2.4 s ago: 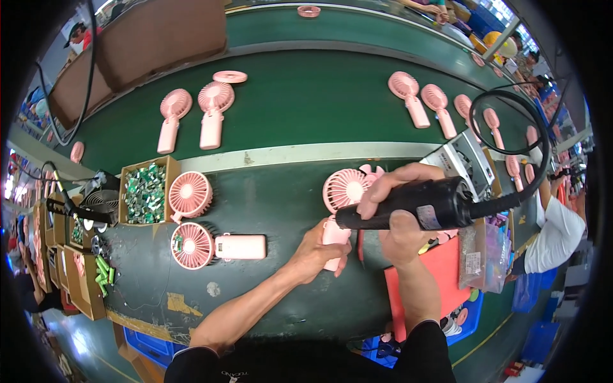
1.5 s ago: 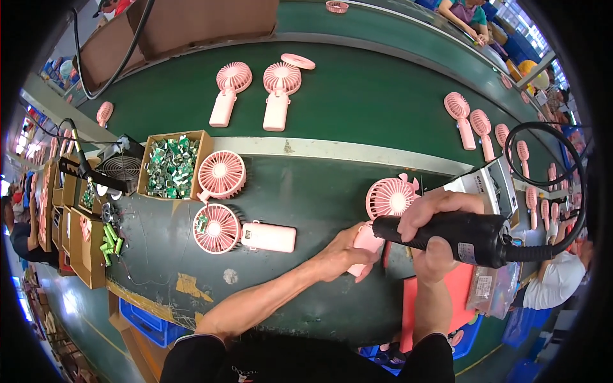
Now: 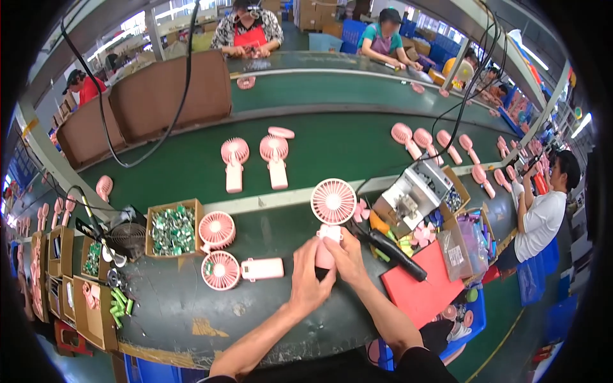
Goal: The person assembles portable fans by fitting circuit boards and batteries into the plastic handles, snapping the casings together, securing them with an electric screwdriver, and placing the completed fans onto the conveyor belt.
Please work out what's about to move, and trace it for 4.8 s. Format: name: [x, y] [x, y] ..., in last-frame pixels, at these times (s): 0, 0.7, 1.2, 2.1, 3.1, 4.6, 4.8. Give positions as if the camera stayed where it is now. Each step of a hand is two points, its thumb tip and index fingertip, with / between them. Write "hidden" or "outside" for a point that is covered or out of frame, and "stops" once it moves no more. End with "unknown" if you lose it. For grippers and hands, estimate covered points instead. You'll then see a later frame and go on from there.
pink handheld fan: [331, 222] [332, 200] [340, 143] [405, 144] stops
round pink fan grille: [281, 132] [281, 132] [281, 132] [284, 121] [330, 270] [509, 284] [477, 318]
left hand: [330, 267]/[318, 240] [320, 274]/[315, 258] [323, 274]/[318, 259] [324, 276]/[321, 263] [317, 273]/[311, 255] [311, 272]/[311, 258] [312, 273]/[311, 258]
right hand: [326, 239]/[324, 231] [333, 214]/[329, 209] [345, 152]/[347, 137] [321, 134]/[318, 133] [335, 272]/[331, 271] [506, 296]/[502, 295] [478, 324]/[473, 329]

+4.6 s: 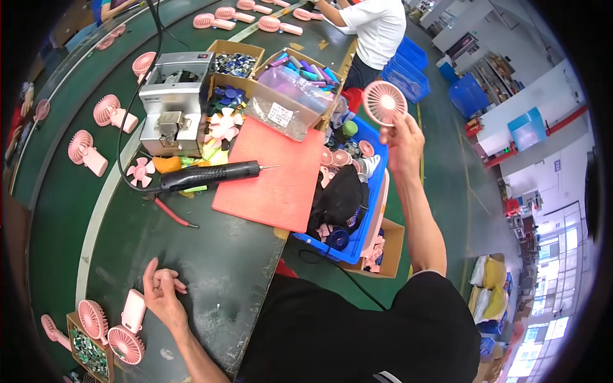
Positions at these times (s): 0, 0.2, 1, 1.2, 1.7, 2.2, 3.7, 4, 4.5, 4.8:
round pink fan grille: [385, 103] [378, 153] hidden hidden hidden hidden hidden hidden hidden hidden
pink handheld fan: [129, 330] [129, 330] [129, 330] [129, 330] [131, 329] [147, 344] [137, 260] [136, 258] [137, 259] [130, 272]
pink fan handle cover: [134, 310] [134, 310] [134, 310] [134, 310] [137, 313] [162, 325] [164, 276] [163, 276] [166, 276] [156, 282]
left hand: [167, 272]/[158, 259] [168, 272]/[157, 258] [186, 263]/[176, 252] [205, 295]/[192, 285] [194, 353]/[183, 349] [142, 353]/[127, 358] [174, 296]/[162, 288] [176, 294]/[164, 289] [184, 294]/[159, 288] [189, 292]/[147, 287]
right hand: [392, 116]/[385, 118] [385, 155]/[383, 163] [379, 146]/[375, 143] [359, 92]/[353, 84] [151, 318]/[121, 305] [171, 329]/[147, 314] [153, 275]/[146, 270] [153, 276]/[144, 268] [156, 272]/[149, 268] [161, 297]/[140, 267]

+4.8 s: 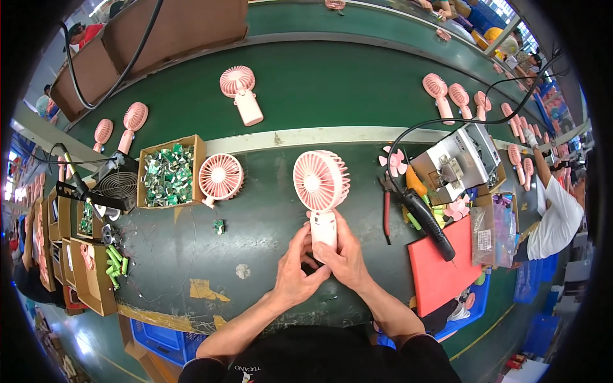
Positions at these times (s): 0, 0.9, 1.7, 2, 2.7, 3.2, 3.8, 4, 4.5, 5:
black electric screwdriver: [428, 224] [423, 213] [419, 214] [401, 203] [347, 205] [358, 194] [441, 207] [412, 205] [322, 208] [322, 212]
pink handheld fan: [322, 205] [313, 211] [314, 211] [315, 214] [295, 220] [284, 235] [325, 210] [323, 212] [315, 192] [295, 203]
pink fan handle cover: [324, 233] [305, 241] [306, 241] [307, 242] [289, 248] [287, 253] [319, 242] [319, 245] hidden hidden
left hand: [331, 264]/[308, 223] [307, 252]/[296, 222] [312, 253]/[301, 224] [310, 252]/[297, 224] [307, 258]/[303, 236] [311, 259]/[307, 241] [339, 244]/[333, 223] [337, 247]/[332, 224] [313, 239]/[317, 233] [312, 241]/[307, 224]
right hand: [317, 246]/[324, 208] [428, 228]/[436, 205] [426, 208]/[408, 181] [425, 185]/[393, 157] [359, 202]/[342, 177] [350, 231]/[352, 143] [397, 239]/[437, 156] [413, 239]/[397, 153] [282, 236]/[316, 175] [281, 230]/[323, 199]

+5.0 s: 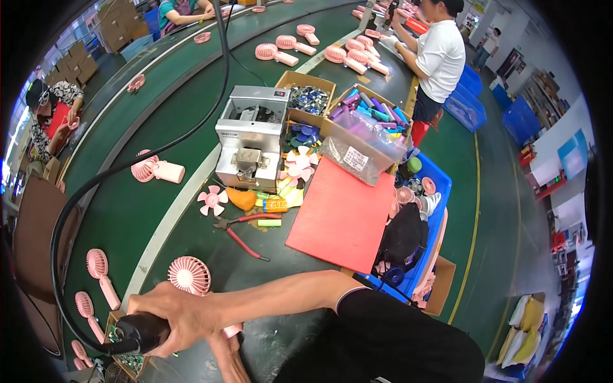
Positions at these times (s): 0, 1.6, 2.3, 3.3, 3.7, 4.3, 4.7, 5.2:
black electric screwdriver: [146, 330] [149, 305] [282, 215] [292, 215] stops
pink handheld fan: [199, 290] [217, 316] [190, 296] [227, 306] [228, 309] [232, 309] [239, 303] [233, 304]
pink fan handle cover: hidden [225, 324] [212, 315] [216, 319] [217, 319] [222, 317] [225, 315] [164, 297]
left hand: [220, 311]/[212, 300] [217, 309]/[211, 299] [215, 307]/[201, 296] [225, 330]/[212, 314] [227, 330]/[209, 317] [229, 327]/[214, 316] [235, 319]/[221, 309] [186, 304]/[166, 295]
right hand: [150, 350]/[141, 322] [150, 327]/[142, 296] [256, 231]/[255, 203] [257, 309]/[220, 297] [254, 306]/[224, 299] [256, 305]/[230, 296] [266, 303]/[227, 297] [262, 305]/[226, 293]

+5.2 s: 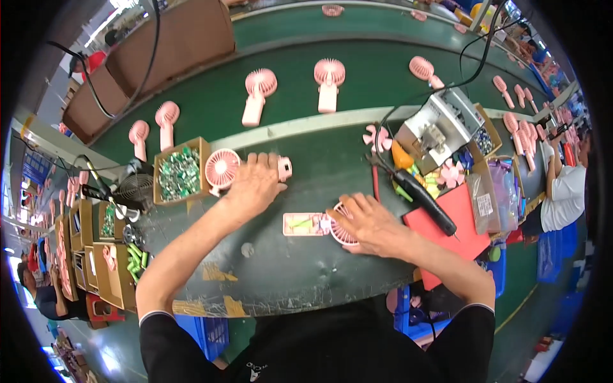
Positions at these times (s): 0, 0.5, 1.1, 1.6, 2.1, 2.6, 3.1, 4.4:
pink handheld fan: [326, 224] [327, 231] [308, 248] [305, 247] [306, 248] [301, 249] [298, 249] [312, 249]
left hand: [283, 191]/[275, 171] [310, 244]/[307, 223] [309, 258]/[313, 256] [309, 263]/[310, 258] [309, 257]/[310, 256] [303, 254]/[307, 257] [302, 257]/[307, 261] [313, 261]/[316, 261]
right hand: [344, 244]/[331, 211] [349, 246]/[328, 218] [330, 238]/[306, 229] [331, 239]/[305, 231] [327, 241]/[307, 234] [330, 248]/[300, 232] [325, 239]/[296, 230] [320, 267]/[319, 267]

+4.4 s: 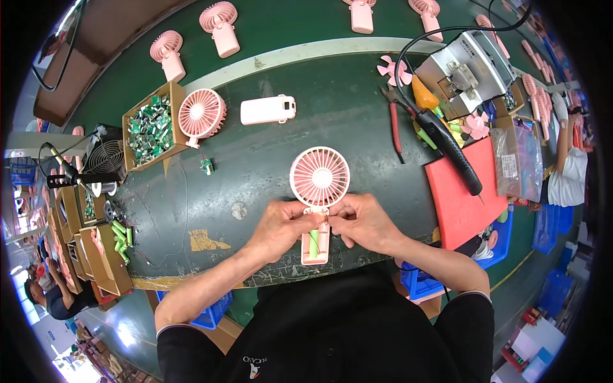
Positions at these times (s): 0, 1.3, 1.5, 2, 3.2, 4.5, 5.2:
pink handheld fan: [318, 201] [311, 196] [319, 195] [319, 195] [312, 192] [269, 199] [265, 187]
pink fan handle cover: [268, 110] [268, 110] [268, 110] [268, 110] [268, 110] [297, 139] [346, 207]
left hand: [320, 217]/[323, 215] [314, 208]/[323, 207] [315, 202]/[327, 207] [322, 217]/[330, 206] [317, 212]/[325, 206] [277, 206]/[283, 200] [268, 192]/[274, 189]
right hand: [330, 223]/[328, 223] [328, 212]/[332, 211] [333, 207]/[334, 205] [338, 212]/[339, 209] [328, 206]/[338, 215] [291, 138]/[284, 106] [341, 202]/[351, 176]

